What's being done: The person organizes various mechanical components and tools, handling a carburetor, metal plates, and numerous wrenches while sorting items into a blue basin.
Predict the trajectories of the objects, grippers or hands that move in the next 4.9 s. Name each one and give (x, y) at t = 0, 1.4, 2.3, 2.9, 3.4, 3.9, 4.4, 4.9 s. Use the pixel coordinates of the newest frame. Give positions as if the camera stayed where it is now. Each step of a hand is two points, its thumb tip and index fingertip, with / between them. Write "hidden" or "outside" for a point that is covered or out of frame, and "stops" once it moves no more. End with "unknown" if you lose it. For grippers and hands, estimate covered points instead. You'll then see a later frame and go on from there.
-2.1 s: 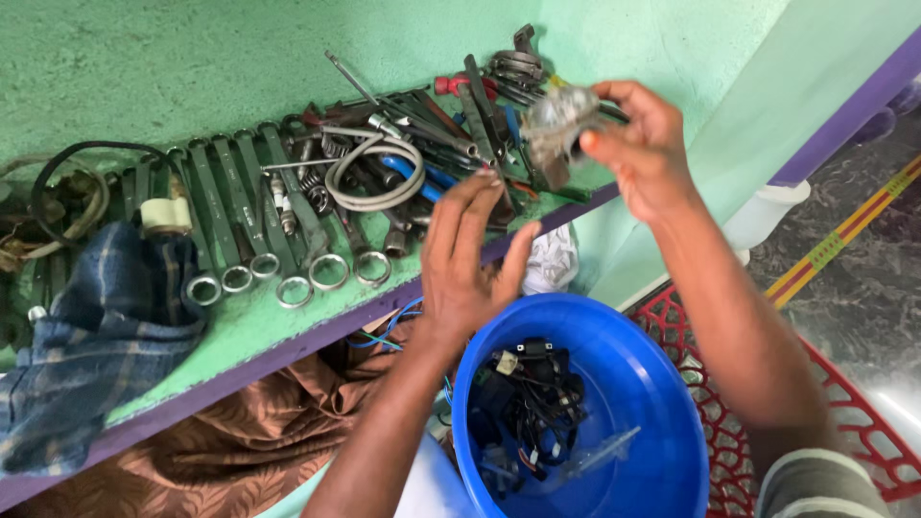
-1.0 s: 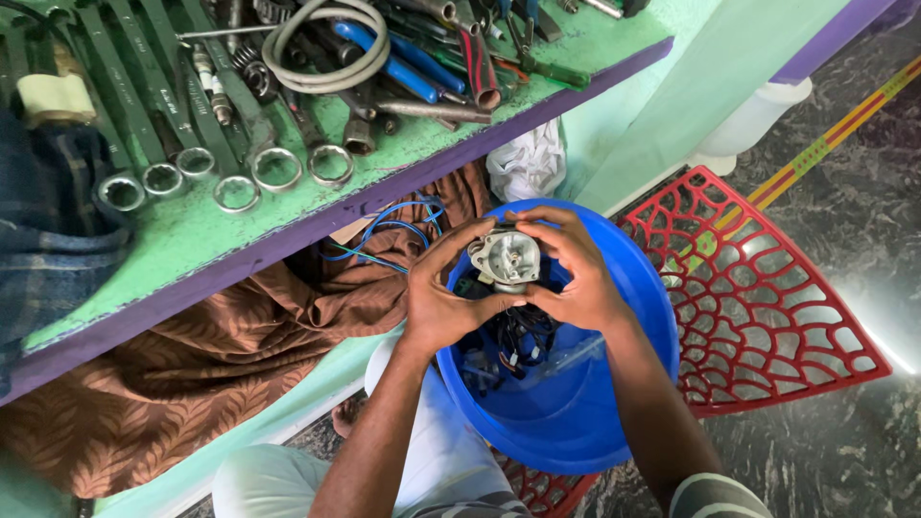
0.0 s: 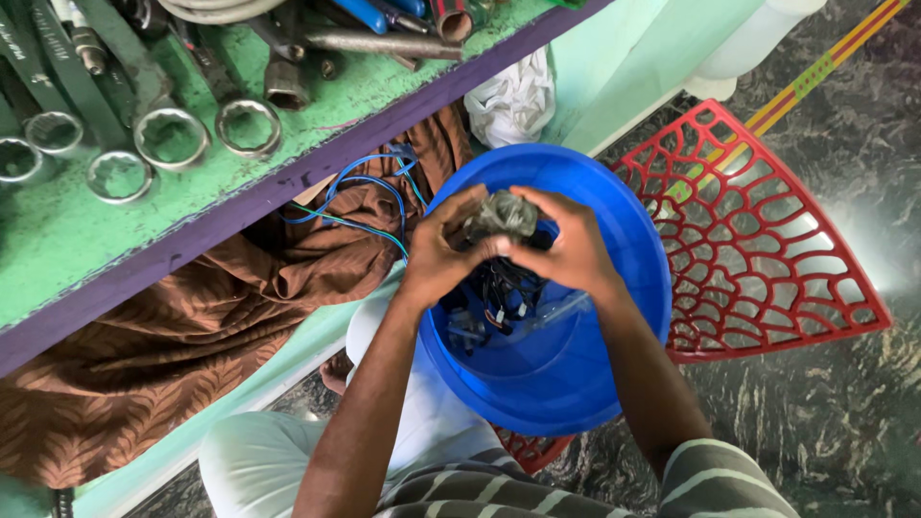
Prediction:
silver metal carburetor: (504, 220) (524, 262) stops
left hand: (503, 247)/(481, 189) (500, 240)/(494, 230) (520, 224)/(518, 218) (565, 132)/(557, 107) outside outside (577, 11)/outside outside
right hand: (505, 245)/(514, 190) (538, 230)/(536, 210) (563, 206)/(537, 186) (612, 155)/(580, 105) outside outside outside outside

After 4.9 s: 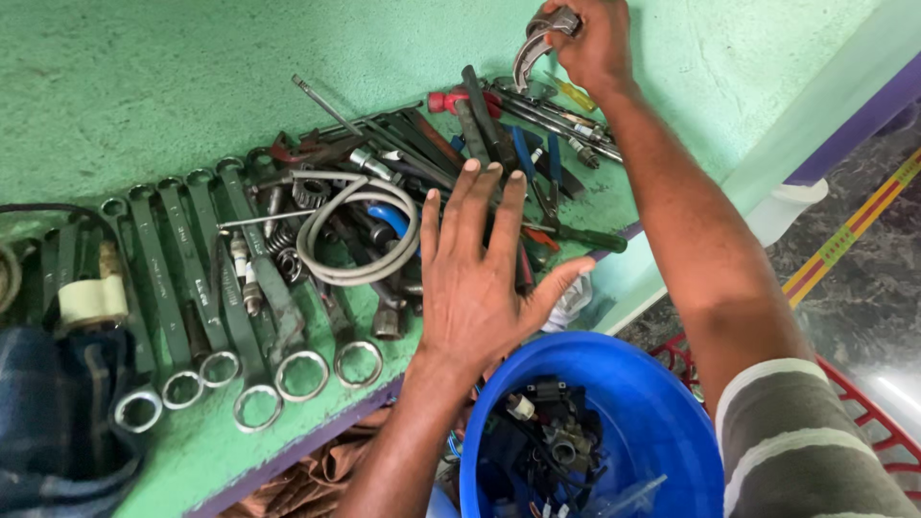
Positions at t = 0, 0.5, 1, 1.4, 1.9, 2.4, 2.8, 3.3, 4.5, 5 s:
curved metal brake shoe: (530, 58) (564, 99) (572, 438) (524, 508) (503, 479) (515, 479) (528, 479) (530, 470) (518, 438) (518, 442)
curved metal brake shoe: (554, 23) (596, 41) (598, 341) (556, 392) (562, 408) (541, 427) (551, 435) (547, 438) (540, 422) hidden
left hand: (589, 269)/(514, 178) (575, 260)/(519, 188) (542, 385)/(507, 324) (534, 469)/(501, 391) (523, 466)/(485, 422) (531, 467)/(498, 449) (543, 477)/(508, 457) (539, 467)/(508, 443) (515, 424)/(512, 415) (517, 419)/(508, 413)
right hand: (545, 36)/(546, 10) (590, 62)/(611, 36) (602, 353)/(649, 347) (567, 408)/(601, 401) (571, 440)/(586, 431) (544, 468)/(558, 447) (560, 475)/(572, 454) (547, 478)/(556, 454) (542, 424)/(541, 412) (527, 435)/(538, 398)

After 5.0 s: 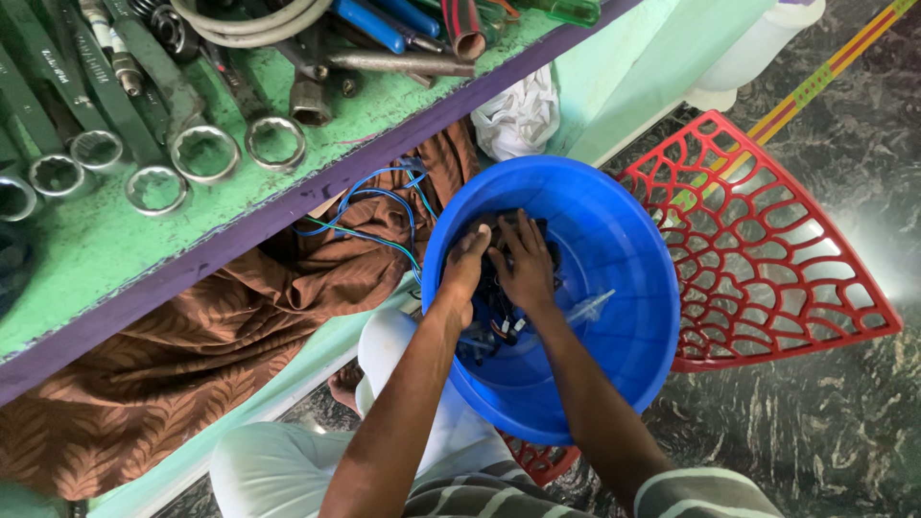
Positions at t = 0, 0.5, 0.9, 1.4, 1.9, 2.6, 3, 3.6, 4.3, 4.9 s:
long metal lever with ring end: outside outside outside outside outside outside outside outside (703, 200) (588, 255)
left hand: (483, 231)/(475, 234) (489, 237)/(474, 234) (517, 262)/(513, 257) (526, 256)/(516, 264) (516, 159)/(485, 108) (514, 53)/outside (503, 60)/outside (488, 61)/outside (573, 154)/(626, 106) (528, 260)/(519, 256)
right hand: (493, 251)/(505, 216) (495, 250)/(513, 216) (512, 236)/(527, 215) (521, 235)/(525, 220) (576, 74)/(576, 44) outside outside outside (701, 237)/(686, 223) (548, 246)/(549, 216)

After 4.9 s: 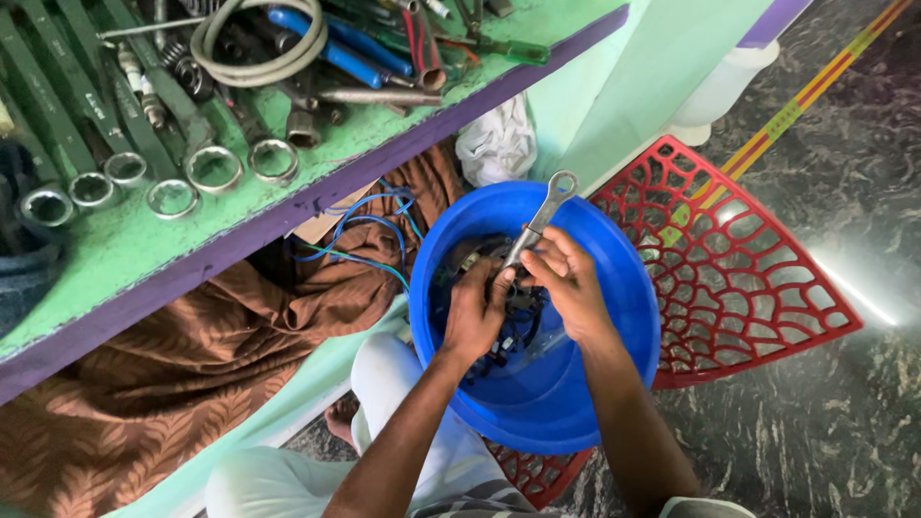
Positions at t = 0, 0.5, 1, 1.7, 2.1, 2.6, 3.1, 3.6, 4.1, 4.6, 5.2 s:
long metal lever with ring end: (530, 235) (475, 290) (477, 297) (480, 322) (484, 334) stops
blue-handled pliers with flat metal bar: outside outside outside outside outside outside outside outside outside outside (531, 229)
left hand: (511, 272)/(503, 269) (439, 256)/(442, 252) (445, 260)/(447, 256) (447, 263)/(450, 258) (448, 264)/(450, 256) (467, 201)/(458, 206) (448, 192)/(444, 179) (465, 217)/(460, 206) (479, 237)/(475, 224) (488, 245)/(479, 222) (476, 262)/(469, 241)
right hand: (528, 259)/(529, 233) (482, 298)/(482, 279) (486, 302)/(491, 293) (493, 317)/(494, 308) (486, 315)/(491, 305) (515, 136)/(517, 119) (476, 11)/outside outside (501, 3)/outside outside (543, 245)/(531, 220)

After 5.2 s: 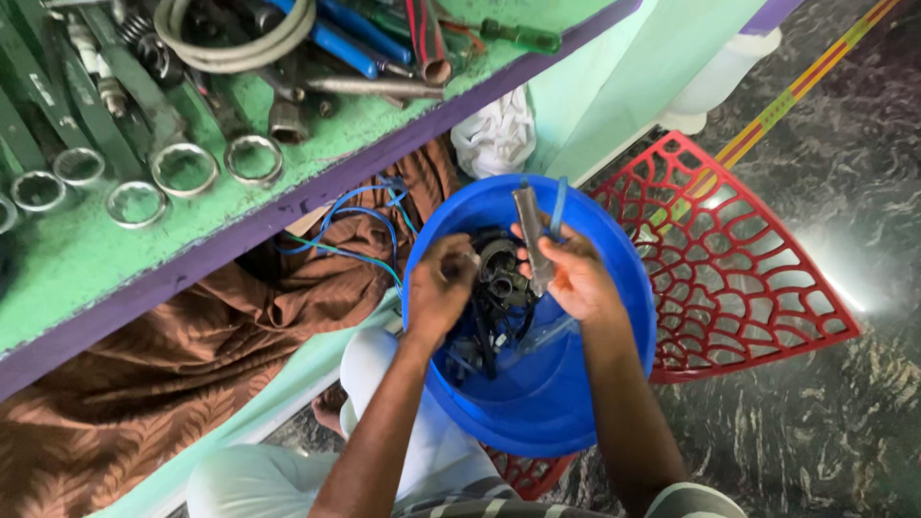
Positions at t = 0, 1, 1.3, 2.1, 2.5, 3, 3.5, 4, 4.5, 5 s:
blue-handled pliers with flat metal bar: (538, 233) (456, 337) (462, 341) (457, 314) (457, 314) (457, 314) (457, 314) (457, 314) hidden hidden
green-handled screwdriver: (515, 36) (515, 36) (515, 36) (515, 36) (515, 36) (522, 27) (544, 39) (506, 116) (492, 146) (495, 164)
left hand: (473, 259)/(466, 238) (449, 261)/(448, 246) (454, 263)/(451, 247) (466, 261)/(458, 256) (446, 202)/(437, 191) (440, 192)/(438, 173) (466, 194)/(455, 191) (521, 139)/(492, 108) (517, 147)/(512, 155) (524, 171)/(514, 170)
right hand: (542, 242)/(529, 216) (457, 330)/(457, 300) (462, 323)/(462, 291) (485, 277)/(482, 268) (538, 131)/(529, 122) (529, 37)/(519, 13) (541, 59)/(543, 25) (521, 154)/(517, 107) outside outside

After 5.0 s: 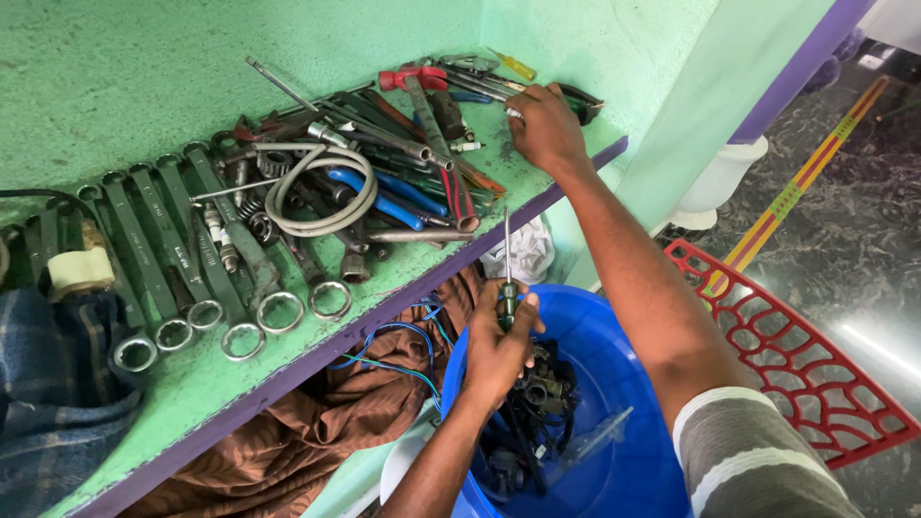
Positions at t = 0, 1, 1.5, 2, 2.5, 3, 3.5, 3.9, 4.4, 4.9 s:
green-handled screwdriver: (508, 292) (470, 351) (499, 385) (491, 401) hidden hidden hidden hidden hidden hidden
small metal spark plug: (515, 112) (553, 119) (546, 226) (540, 313) (536, 386) (587, 395) (581, 405) hidden hidden hidden
left hand: (534, 298)/(525, 295) (490, 368)/(474, 331) (493, 423)/(479, 361) (470, 400)/(471, 380) (477, 399)/(478, 379) (506, 400)/(499, 386) (508, 402)/(502, 389) (505, 396)/(504, 389) (506, 361)/(491, 376) (498, 334)/(493, 330)
right hand: (515, 123)/(509, 104) (523, 111)/(531, 113) (504, 362)/(501, 370) (491, 393)/(492, 386) (531, 357)/(520, 360) (578, 380)/(577, 376) (582, 383)/(573, 388) (590, 360)/(584, 354) (559, 310)/(548, 303) (535, 209)/(533, 196)

